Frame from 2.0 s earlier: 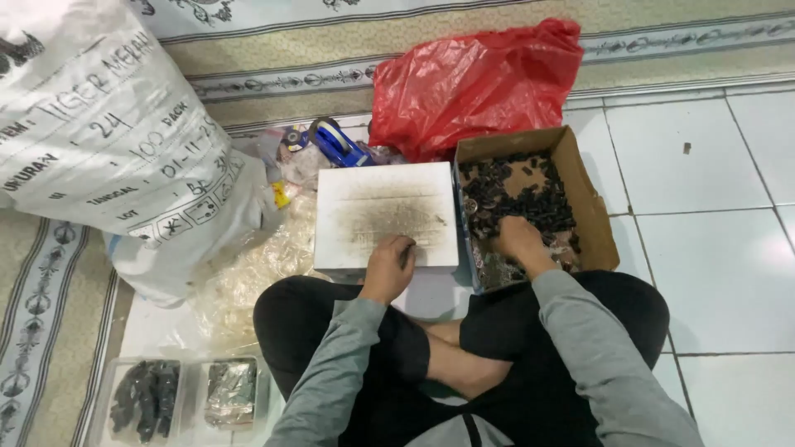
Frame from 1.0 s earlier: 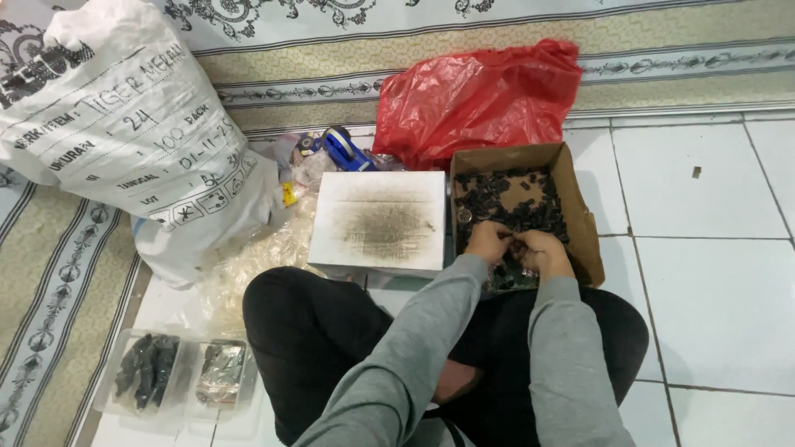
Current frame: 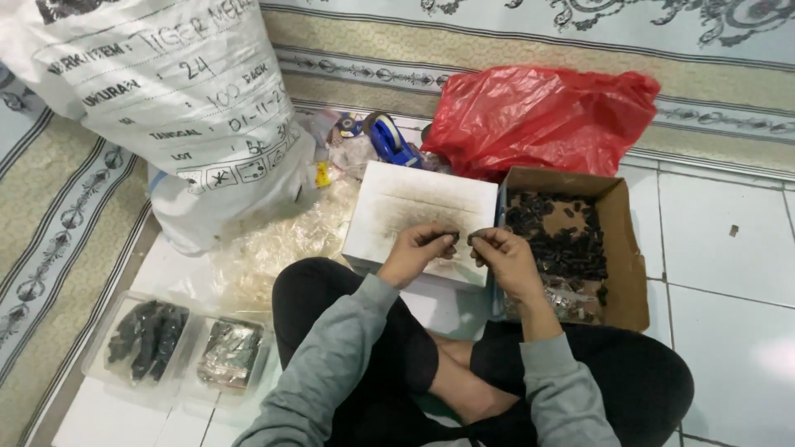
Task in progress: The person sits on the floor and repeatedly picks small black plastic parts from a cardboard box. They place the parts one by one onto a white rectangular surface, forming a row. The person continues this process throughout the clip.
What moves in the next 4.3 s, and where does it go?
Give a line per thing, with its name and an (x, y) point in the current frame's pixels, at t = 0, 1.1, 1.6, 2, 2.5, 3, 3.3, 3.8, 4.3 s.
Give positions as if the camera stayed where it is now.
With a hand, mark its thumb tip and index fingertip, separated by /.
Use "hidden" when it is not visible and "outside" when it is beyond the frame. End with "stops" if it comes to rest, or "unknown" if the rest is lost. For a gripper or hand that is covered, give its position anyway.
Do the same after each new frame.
small black plastic part: (455, 237) (457, 230) (460, 228) (468, 204) (471, 202) (480, 204) stops
left hand: (452, 238)/(457, 230) (449, 229)/(453, 220) (455, 229)/(458, 221) (458, 217)/(463, 198) (462, 225)/(465, 202) (480, 227)/(489, 210) (557, 244)/(560, 241) (560, 242)/(560, 244) (563, 241)/(562, 254)
right hand: (473, 241)/(473, 237) (464, 234)/(464, 232) (463, 231)/(463, 227) (475, 205)/(474, 200) (476, 207)/(473, 199) (504, 209)/(508, 192) (580, 249)/(581, 233) (578, 254)/(573, 252) (581, 257)/(580, 256)

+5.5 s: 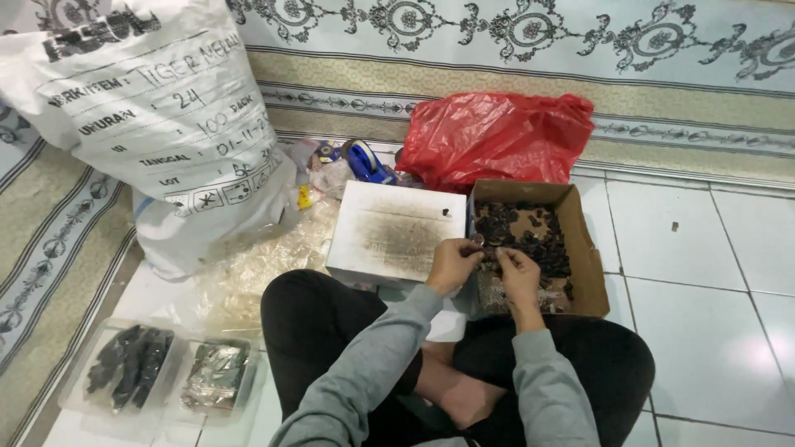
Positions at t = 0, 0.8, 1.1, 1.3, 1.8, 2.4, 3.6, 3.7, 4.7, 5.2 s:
small black plastic part: (478, 247) (423, 262) (422, 261) (429, 263) (421, 227) (426, 204) stops
left hand: (480, 252)/(480, 247) (421, 266)/(421, 255) (422, 262)/(422, 255) (428, 264)/(429, 256) (420, 233)/(420, 224) (426, 222)/(419, 205) (498, 247)/(498, 248) (510, 242)/(509, 249) (514, 245)/(512, 253) (501, 237)/(499, 242)
right hand: (501, 250)/(499, 250) (434, 260)/(432, 261) (430, 262)/(428, 262) (435, 261)/(432, 265) (427, 231)/(428, 229) (431, 207)/(434, 205) (536, 260)/(535, 253) (536, 255)/(531, 248) (544, 246)/(543, 245) (541, 245)/(540, 243)

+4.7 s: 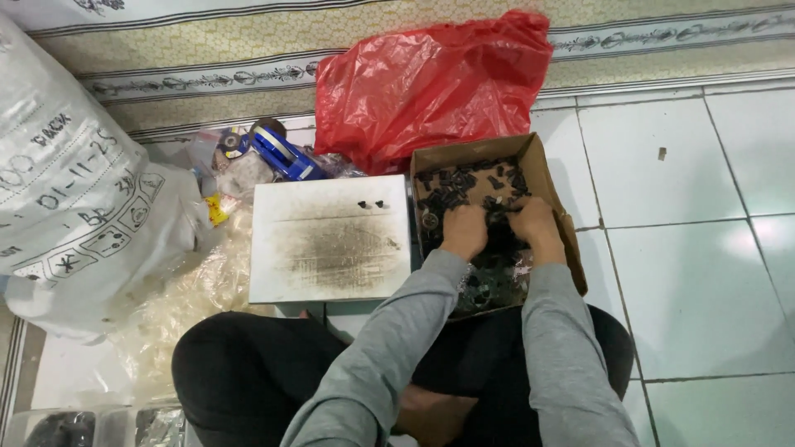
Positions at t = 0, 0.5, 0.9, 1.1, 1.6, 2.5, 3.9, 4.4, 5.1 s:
small black plastic part: hidden hidden hidden hidden (448, 227) (409, 271) (396, 268) (379, 248) (358, 198)
left hand: (477, 221)/(477, 231) (459, 218)/(460, 222) (462, 253)/(467, 243) (466, 249)/(470, 242) (442, 239)/(445, 229) (395, 282)/(401, 272) (381, 277)/(385, 269) (364, 255)/(369, 244) (329, 234)/(326, 204)
right hand: (512, 213)/(512, 208) (508, 213)/(508, 208) (499, 211)/(495, 209) (506, 206)/(506, 216) (489, 207)/(496, 207) (406, 281)/(407, 280) (391, 277)/(389, 275) (374, 258)/(375, 249) (351, 204)/(352, 199)

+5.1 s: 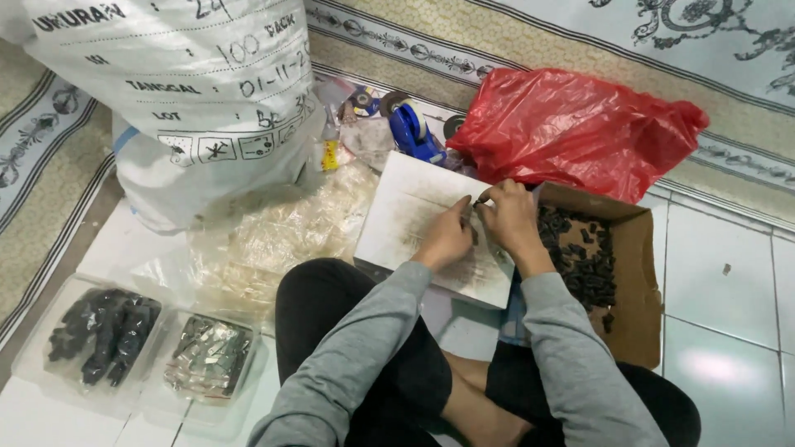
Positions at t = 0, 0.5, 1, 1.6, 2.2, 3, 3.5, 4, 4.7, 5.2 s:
left hand: (466, 226)/(467, 197) (465, 226)/(465, 201) (483, 229)/(475, 202) (571, 279)/(568, 281) (568, 266)/(563, 271) (585, 264)/(577, 269) (577, 271)/(573, 274) (572, 302)/(567, 305) (561, 305)/(562, 298) (565, 306)/(566, 298)
right hand: (481, 207)/(483, 202) (475, 212)/(479, 202) (585, 240)/(592, 232) (582, 280)/(580, 270) (588, 278)/(582, 258) (586, 271)/(583, 268) (586, 265)/(584, 267) (586, 257)/(587, 250) (604, 242)/(598, 244) (621, 234)/(612, 240)

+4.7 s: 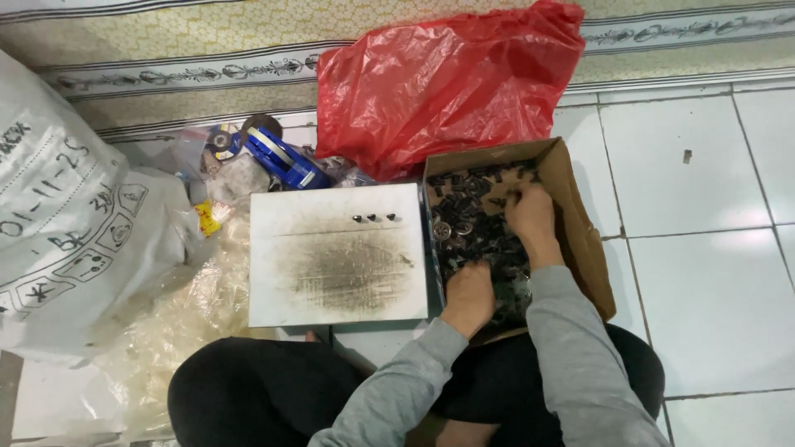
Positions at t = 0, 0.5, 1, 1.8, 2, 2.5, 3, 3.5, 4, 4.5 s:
small black plastic part: hidden hidden hidden (493, 250) (457, 236) (345, 289) (330, 266) (327, 273) (340, 249) (353, 204)
left hand: (481, 287)/(482, 277) (483, 287)/(486, 276) (480, 291)/(480, 276) (491, 262)/(494, 250) (447, 262)/(451, 243) (311, 343)/(309, 326) (266, 325)/(269, 303) (266, 320)/(264, 306) (288, 294)/(285, 277) (300, 270)/(293, 238)
right hand: (515, 194)/(512, 197) (534, 175)/(525, 187) (528, 174)/(529, 179) (507, 178)/(511, 177) (500, 201)/(501, 204) (386, 326)/(382, 323) (289, 312)/(287, 308) (277, 319)/(274, 318) (301, 294)/(301, 280) (320, 225)/(318, 216)

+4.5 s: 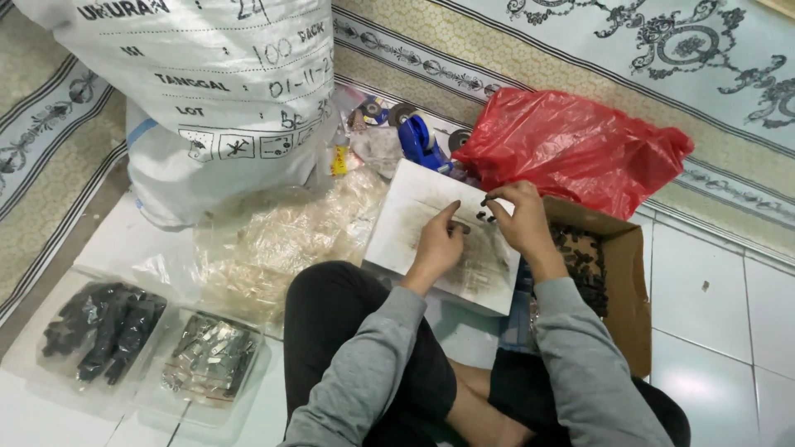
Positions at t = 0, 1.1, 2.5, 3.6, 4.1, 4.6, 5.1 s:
small black plastic part: (484, 202) (470, 213) stops
small black plastic part: hidden hidden hidden (572, 285) (548, 281) (477, 306) (474, 317)
left hand: (458, 228)/(458, 202) (469, 239)/(462, 210) (545, 285)/(541, 287) (579, 290)/(572, 283) (554, 293)/(550, 280) (482, 315)/(478, 298) (471, 322)/(472, 300)
right hand: (487, 201)/(488, 195) (478, 215)/(480, 202) (568, 303)/(562, 292) (576, 288)/(573, 299) (585, 297)/(575, 295) (539, 303)/(532, 304) (514, 324)/(506, 319)

